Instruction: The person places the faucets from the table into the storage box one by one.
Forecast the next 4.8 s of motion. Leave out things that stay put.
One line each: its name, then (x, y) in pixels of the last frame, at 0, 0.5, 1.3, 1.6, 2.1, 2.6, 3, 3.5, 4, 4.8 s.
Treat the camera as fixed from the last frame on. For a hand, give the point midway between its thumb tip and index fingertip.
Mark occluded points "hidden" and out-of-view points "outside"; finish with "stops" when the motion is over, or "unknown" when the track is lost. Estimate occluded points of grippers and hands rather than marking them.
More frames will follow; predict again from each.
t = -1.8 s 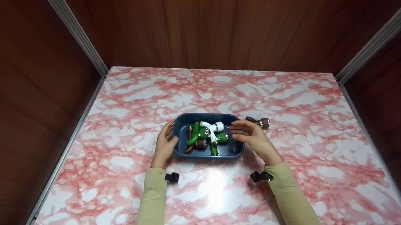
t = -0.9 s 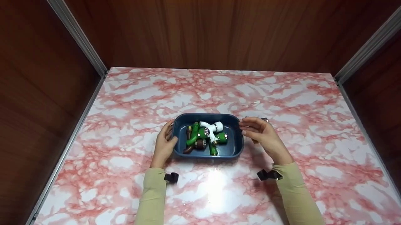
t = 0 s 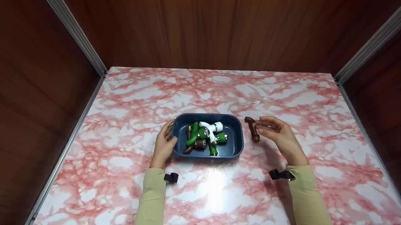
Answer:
right hand: (262, 123) (270, 123) (280, 123) (282, 121) (281, 119) (276, 118) (272, 118) (271, 118) (269, 119) (268, 119)

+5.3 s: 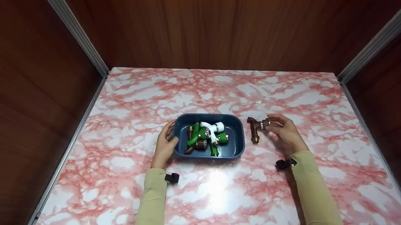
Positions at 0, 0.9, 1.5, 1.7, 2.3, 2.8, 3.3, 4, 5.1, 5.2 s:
brown faucet with brass thread: (256, 127) (256, 127) (255, 128) (256, 128) (255, 127) (255, 125) (255, 123) (253, 121) (247, 121) (246, 120)

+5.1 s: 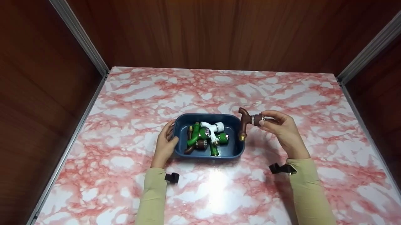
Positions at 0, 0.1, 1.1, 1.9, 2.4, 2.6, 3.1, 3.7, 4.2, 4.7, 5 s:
brown faucet with brass thread: (247, 121) (246, 121) (240, 124) (235, 128) (231, 128) (230, 129) (227, 131) (225, 132) stops
right hand: (264, 116) (263, 116) (256, 119) (250, 122) (247, 124) (246, 124) (242, 126) (239, 126) (237, 127) stops

